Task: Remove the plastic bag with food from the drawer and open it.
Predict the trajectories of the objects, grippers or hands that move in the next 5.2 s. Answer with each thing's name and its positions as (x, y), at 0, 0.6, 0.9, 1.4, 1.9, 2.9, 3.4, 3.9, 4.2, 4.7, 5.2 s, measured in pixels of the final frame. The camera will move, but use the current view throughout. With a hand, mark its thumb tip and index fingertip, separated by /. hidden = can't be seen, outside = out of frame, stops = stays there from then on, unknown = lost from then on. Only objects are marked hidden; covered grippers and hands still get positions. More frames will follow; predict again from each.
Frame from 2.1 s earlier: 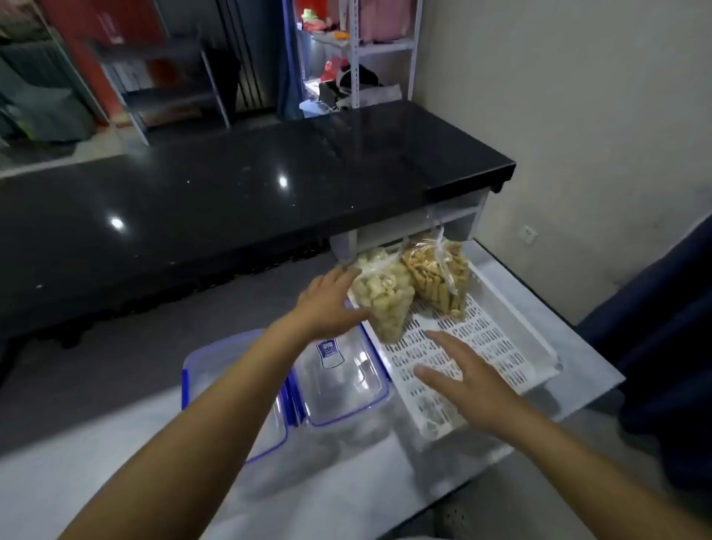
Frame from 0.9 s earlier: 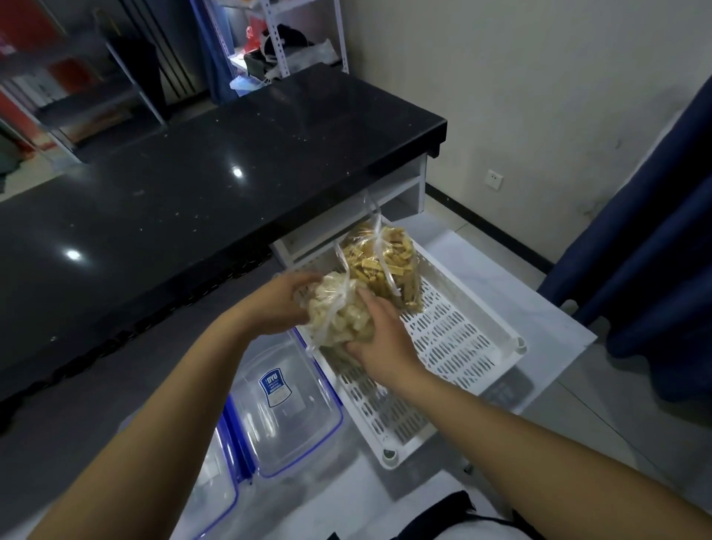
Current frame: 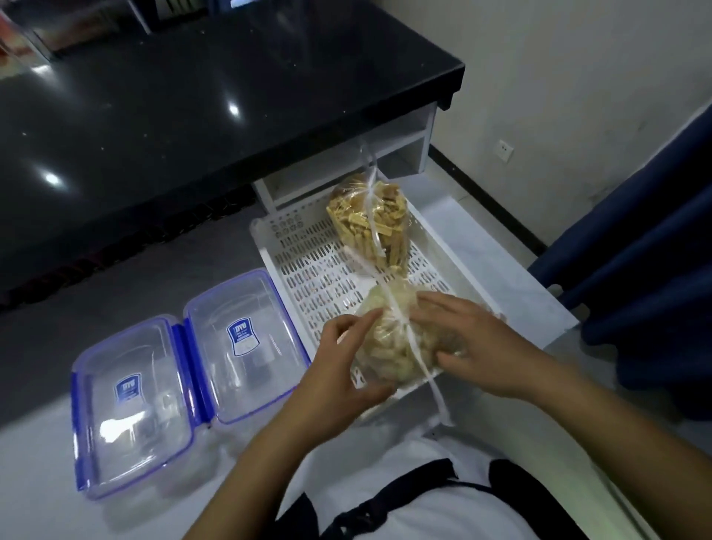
plastic bag of pale food chunks: (396, 333) (393, 336) (408, 332) (400, 299) (393, 308) (413, 291) (414, 283) (429, 280) (439, 316) (427, 315) (427, 315)
left hand: (394, 382)/(383, 309) (399, 325)/(399, 313) (406, 309)/(405, 312) (360, 304)/(359, 307) (402, 308)/(394, 298) (383, 263)/(389, 246) (285, 234)/(300, 206) (256, 181)/(289, 153) (224, 237)/(316, 191) (156, 201)/(216, 188) (372, 193)/(368, 169)
right hand: (434, 354)/(404, 312) (414, 326)/(411, 327) (438, 307)/(436, 308) (467, 257)/(469, 258) (421, 316)/(421, 306) (518, 212)/(484, 216) (554, 95)/(464, 133) (585, 51)/(483, 103) (587, 100)/(489, 157) (557, 91)/(507, 113) (381, 210)/(370, 175)

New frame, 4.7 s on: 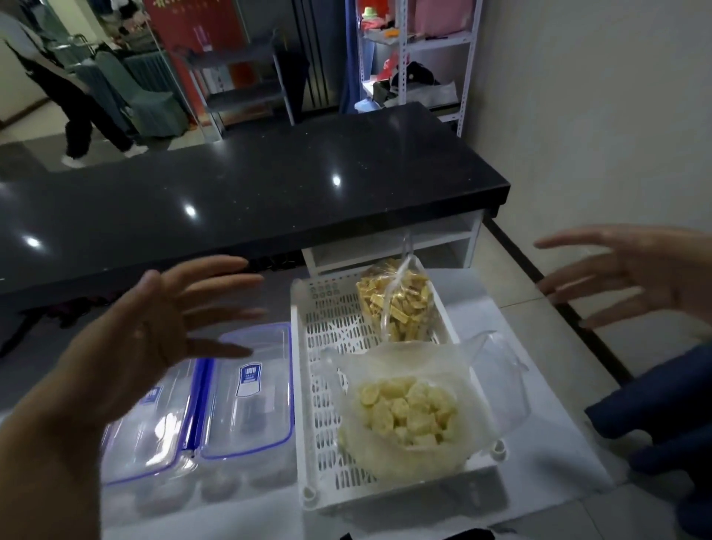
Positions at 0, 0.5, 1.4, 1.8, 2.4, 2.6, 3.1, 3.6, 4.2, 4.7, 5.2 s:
plastic bag of yellow food sticks: (396, 298) (399, 305) (387, 326) (381, 319) (358, 331) (359, 327) (368, 321) (368, 316) (383, 314) stops
left hand: (175, 265)/(240, 257) (396, 280)/(400, 258) (389, 317)/(382, 311) (356, 297)/(350, 295) (361, 306)/(360, 291) (343, 305)/(351, 296) (314, 286)/(336, 277) (291, 243)/(304, 239) (296, 232)/(314, 208) (302, 229)/(323, 219) (294, 266)/(288, 226)
right hand: (566, 228)/(526, 236) (400, 297)/(400, 263) (394, 307)/(389, 309) (404, 279)/(405, 283) (351, 308)/(353, 300) (355, 307)/(362, 308) (384, 291)/(397, 295) (414, 276)/(419, 280) (438, 215)/(419, 211) (462, 180)/(423, 203) (392, 212)/(377, 195)

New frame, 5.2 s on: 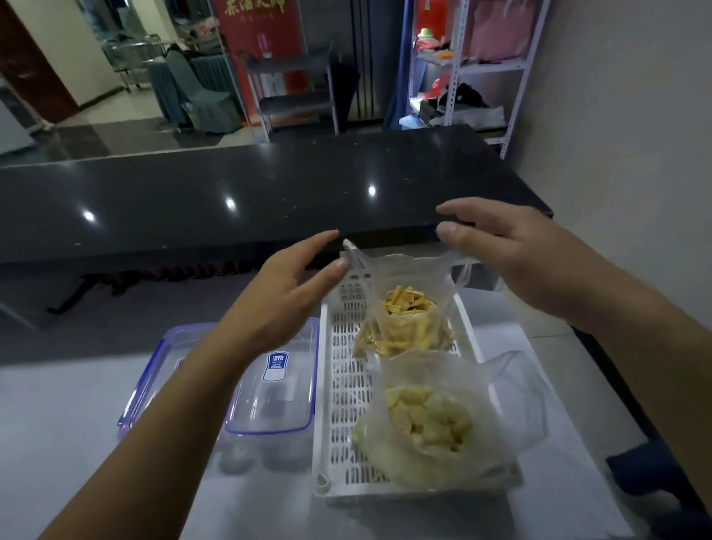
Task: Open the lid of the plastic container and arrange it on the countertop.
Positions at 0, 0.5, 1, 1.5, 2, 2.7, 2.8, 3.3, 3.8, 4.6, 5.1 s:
clear container with blue latches: (169, 376) (169, 376) (169, 376) (178, 390) (85, 437) (92, 467) (100, 466) (112, 469) stops
clear lid with blue rim: (169, 367) (169, 367) (169, 367) (182, 380) (90, 426) (94, 458) (103, 456) (72, 460) (81, 452) outside outside
left hand: (342, 263)/(338, 227) (212, 406)/(180, 364) (184, 427)/(177, 378) (137, 394)/(145, 369) (58, 448)/(69, 411) (25, 486)/(42, 448) (28, 485)/(50, 448) (41, 485)/(35, 433) outside/(45, 441) outside outside
right hand: (443, 225)/(427, 208) (196, 433)/(212, 361) (219, 445)/(239, 395) (128, 450)/(160, 396) (73, 466)/(95, 423) (135, 465)/(143, 437) (145, 465)/(150, 440) (36, 537)/(103, 423) (52, 539)/(103, 426) outside outside

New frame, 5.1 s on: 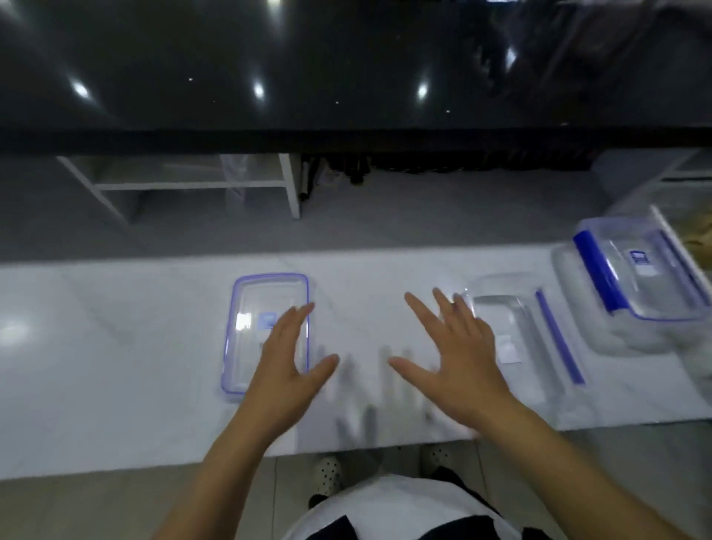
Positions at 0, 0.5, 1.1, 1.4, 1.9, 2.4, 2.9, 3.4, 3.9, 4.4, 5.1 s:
clear container with blue latches: (518, 343) (509, 350) (430, 312) stops
clear container with blue latches: (639, 281) (639, 281) (639, 281) (639, 281) (639, 281) (622, 283) (590, 359) (573, 360) (564, 313) stops
clear lid with blue rim: (643, 268) (643, 268) (643, 268) (643, 268) (643, 268) (641, 271) (618, 350) (601, 351) (625, 344) (611, 289) (353, 311)
left hand: (342, 357)/(319, 303) (519, 411)/(480, 333) (422, 344)/(398, 297) (416, 341)/(390, 301) (606, 315)/(582, 271) (624, 290)/(589, 258) (576, 377)/(556, 348) (559, 372)/(544, 347) (638, 424)/(593, 339) (619, 354)/(589, 279) (356, 405)/(320, 318)
right hand: (400, 352)/(421, 290) (541, 415)/(560, 347) (475, 351)/(475, 301) (470, 367)/(487, 303) (645, 382)/(670, 333) (705, 367)/(704, 316) (660, 361)/(674, 332) (669, 364)/(653, 342) (650, 420)/(668, 338) (630, 356)/(641, 279) (379, 382)/(392, 296)

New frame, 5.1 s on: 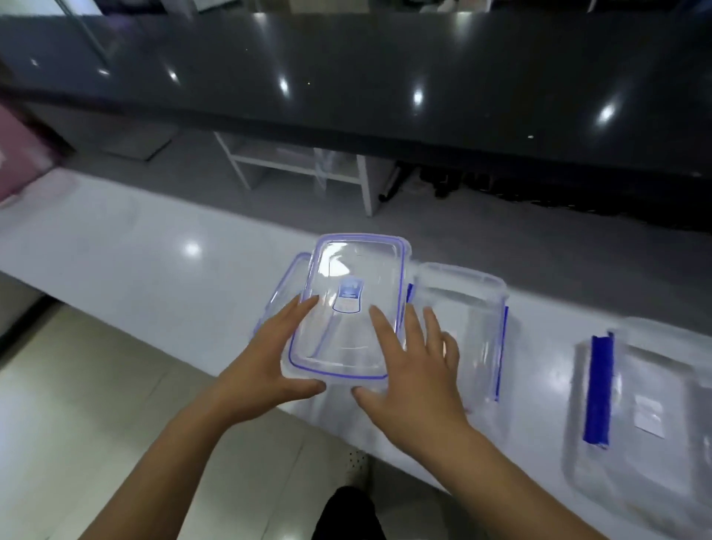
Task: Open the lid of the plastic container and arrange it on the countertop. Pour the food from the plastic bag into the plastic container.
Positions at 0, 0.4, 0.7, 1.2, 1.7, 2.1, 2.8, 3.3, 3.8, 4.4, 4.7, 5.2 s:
clear lid with blue rim: (348, 305) (302, 300) stops
left hand: (323, 388)/(318, 300) (271, 350)/(283, 285) (270, 351)/(284, 292) (274, 328)/(281, 271) outside/(619, 465) outside unknown
right hand: (346, 377)/(381, 304) (279, 349)/(314, 300) (289, 352)/(313, 303) (285, 350)/(306, 299) outside outside unknown

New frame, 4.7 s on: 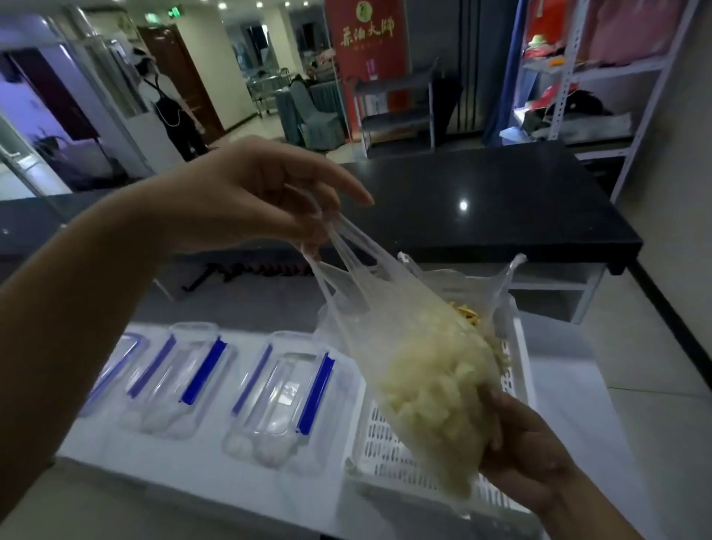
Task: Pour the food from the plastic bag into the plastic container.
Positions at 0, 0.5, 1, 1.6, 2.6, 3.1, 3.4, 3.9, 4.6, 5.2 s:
plastic bag of pale food chunks: (432, 384) (377, 389) (341, 389) (307, 388) (292, 391) (291, 387) (298, 384) (297, 377) stops
clear container with blue latches: (283, 395) (283, 395) (283, 395) (283, 395) (251, 377) stops
left hand: (322, 232)/(367, 191) (235, 281)/(238, 277) (262, 332)/(267, 334) (273, 293)/(291, 318) (206, 392)/(212, 347) (207, 349)/(211, 346) (219, 346)/(226, 324) (218, 347)/(214, 336) (210, 347)/(224, 327) (216, 357)/(220, 339)
right hand: (486, 407)/(437, 379) (362, 396)/(379, 351) (269, 369)/(309, 331) (280, 396)/(299, 409) (274, 393)/(290, 358) (304, 369)/(302, 370) (275, 361)/(300, 346) (295, 353)/(298, 346) (298, 359)/(304, 350) (294, 361)/(296, 352)

